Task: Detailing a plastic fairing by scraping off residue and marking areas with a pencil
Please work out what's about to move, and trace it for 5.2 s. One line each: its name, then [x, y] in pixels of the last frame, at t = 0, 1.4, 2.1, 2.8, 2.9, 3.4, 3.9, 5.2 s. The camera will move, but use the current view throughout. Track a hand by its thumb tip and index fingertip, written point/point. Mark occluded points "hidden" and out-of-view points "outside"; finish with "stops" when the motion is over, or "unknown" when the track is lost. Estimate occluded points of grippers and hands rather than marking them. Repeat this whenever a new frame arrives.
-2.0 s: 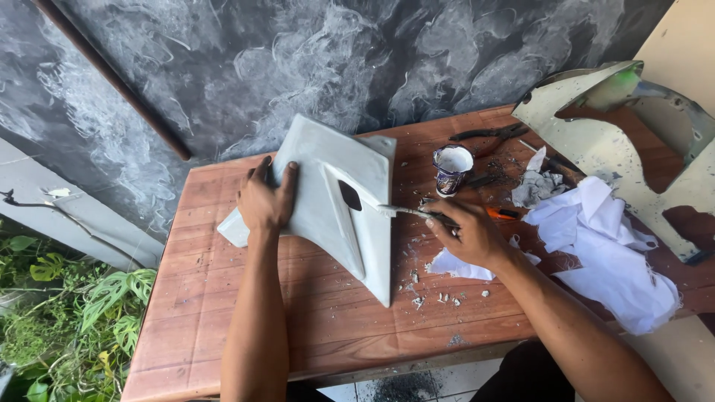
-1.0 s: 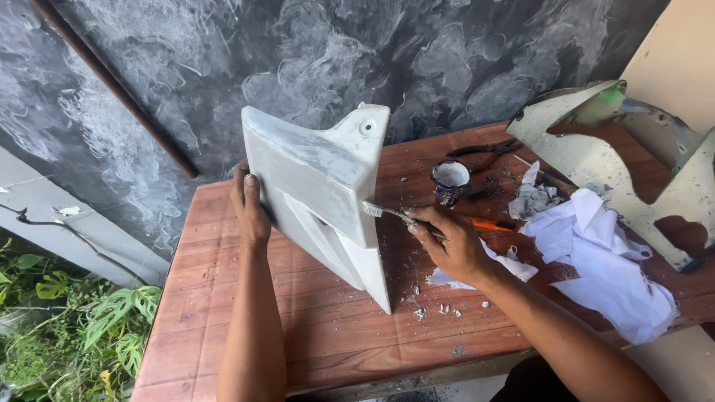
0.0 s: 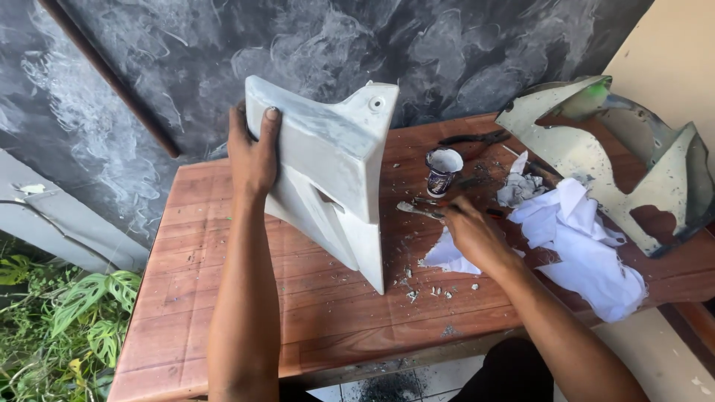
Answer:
light grey plastic fairing panel: [324, 179] [331, 237] [319, 243] [311, 238] [311, 236] [316, 236] [316, 235] [300, 227]
old toothbrush: [433, 214] [469, 235] stops
left hand: [277, 108]/[257, 101] [331, 163]/[313, 151] [334, 242]/[279, 210] [291, 209]/[269, 182] [296, 205]/[270, 180] [302, 196]/[283, 172] [295, 190]/[284, 173] [374, 311]/[321, 286]
right hand: [447, 221]/[443, 216] [419, 227]/[410, 219] [279, 188]/[284, 169] [295, 182]/[311, 166] [296, 187]/[315, 172] [301, 192]/[329, 174] [302, 190]/[333, 173] [311, 185]/[318, 159]

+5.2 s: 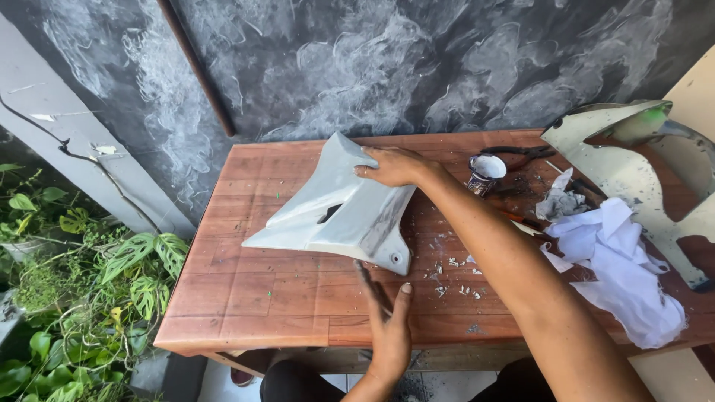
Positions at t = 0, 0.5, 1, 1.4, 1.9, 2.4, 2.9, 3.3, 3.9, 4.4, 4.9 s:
light grey plastic fairing panel: [341, 209] [332, 208] [343, 168] [360, 139] [374, 124] [381, 123] [377, 121] [364, 160] [373, 189] [381, 186] [384, 183]
orange utility knife and pencil bunch: [516, 219] [516, 219] [516, 219] [516, 219] [516, 219] [516, 219] [516, 219] [516, 219] [516, 219] [500, 213] [487, 209]
left hand: [408, 290]/[359, 262] [374, 269]/[373, 248] [352, 197]/[320, 189] [335, 144]/[310, 131] [331, 138]/[341, 106] [316, 154]/[345, 120] [326, 172]/[324, 142] [359, 230]/[320, 183] [363, 256]/[328, 226] [391, 227]/[384, 185] [392, 203]/[389, 183]
right hand: [358, 170]/[366, 149] [354, 169]/[366, 149] [374, 142]/[380, 151] [402, 154]/[398, 136] [400, 162]/[398, 144] [409, 164]/[403, 153] [403, 156]/[422, 139] [393, 179]/[421, 154] [383, 199]/[414, 168] [468, 202]/[461, 194] [503, 214]/[498, 209]

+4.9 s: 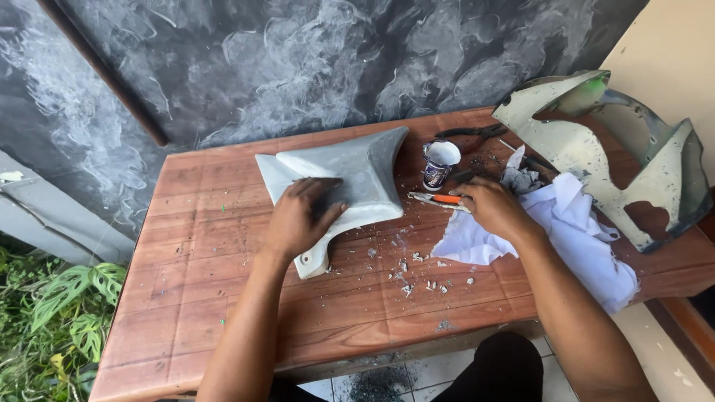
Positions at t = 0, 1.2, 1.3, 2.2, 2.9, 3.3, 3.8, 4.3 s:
light grey plastic fairing panel: [333, 186] [338, 179] [337, 178] [346, 178] [324, 180] [319, 181] stops
dark printed paper cup: [439, 164] [470, 143] [484, 137] [494, 145] stops
orange utility knife and pencil bunch: [447, 199] [474, 133] [489, 127] [506, 133] [411, 191] [406, 196] [397, 208] [388, 211]
left hand: [344, 208]/[339, 185] [351, 232]/[344, 186] [354, 233]/[346, 184] [356, 234]/[350, 183] [331, 235]/[327, 181] [384, 227]/[385, 181] [373, 219]/[371, 190] [372, 227]/[365, 200]
right hand: [464, 201]/[458, 195] [455, 152]/[475, 115] [469, 142]/[492, 108] [479, 148]/[512, 107] [427, 197]/[416, 189] [417, 197]/[406, 190] [403, 212]/[394, 209] [386, 209]/[378, 209]

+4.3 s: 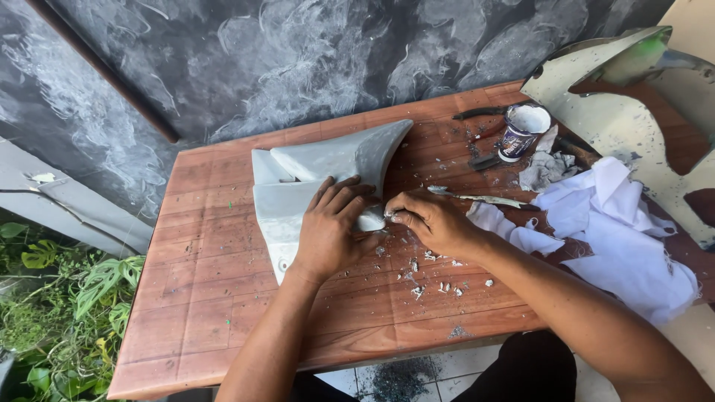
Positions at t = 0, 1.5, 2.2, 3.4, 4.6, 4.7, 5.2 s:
orange utility knife and pencil bunch: [400, 217] [426, 211] [433, 221] [431, 226] [428, 218] [428, 218] [396, 218]

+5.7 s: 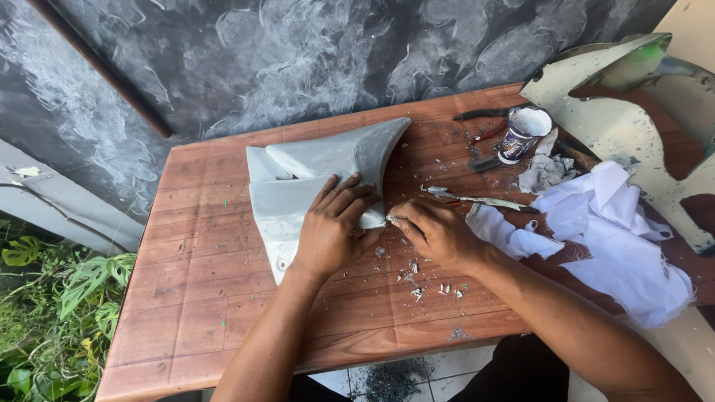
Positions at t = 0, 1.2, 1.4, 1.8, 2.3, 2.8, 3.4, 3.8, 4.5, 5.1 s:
light grey plastic fairing panel: [316, 185] [316, 185] [317, 185] [313, 186] [312, 188] [311, 189] [308, 190] [310, 190] [309, 188] [326, 196]
orange utility knife and pencil bunch: [430, 211] [398, 217] [398, 212] [451, 181] [456, 183] [463, 190] [470, 192] [470, 191] [478, 202] [474, 179]
left hand: [385, 225]/[377, 199] [379, 235]/[367, 186] [368, 240]/[361, 182] [362, 239]/[360, 184] [364, 237]/[361, 184] [366, 236]/[360, 184] [365, 235]/[359, 184] [365, 235]/[359, 184] [367, 228]/[361, 178] [387, 193]/[384, 164]
right hand: [401, 220]/[392, 215] [406, 216]/[397, 212] [407, 212]/[392, 207] [380, 209]/[371, 205] [383, 209]/[375, 202] [384, 212]/[380, 207] [388, 218]/[387, 213] [390, 214]/[388, 209] [402, 215]/[395, 209] [431, 194]/[428, 186]

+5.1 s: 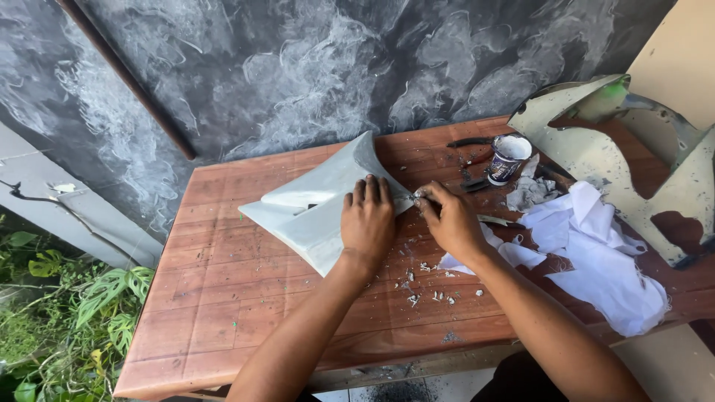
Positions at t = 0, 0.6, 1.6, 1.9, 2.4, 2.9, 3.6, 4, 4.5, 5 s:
light grey plastic fairing panel: [330, 204] [333, 205] [319, 219] [314, 216] [312, 214] [311, 214] [309, 215] stops
orange utility knife and pencil bunch: [460, 190] [469, 188] [417, 232] [404, 232] [397, 238] [403, 235] [409, 241] [411, 250] [408, 251] [412, 256]
left hand: [384, 203]/[381, 177] [402, 226]/[391, 183] [374, 184]/[379, 166] [367, 195]/[370, 172] [364, 194]/[369, 172] [364, 196]/[367, 173] [360, 196]/[367, 175] stops
right hand: [422, 203]/[420, 196] [422, 198]/[421, 192] [403, 190]/[403, 186] [404, 194]/[405, 191] [397, 200]/[399, 197] [398, 198]/[399, 195] [397, 199]/[395, 196] [389, 206]/[387, 201] stops

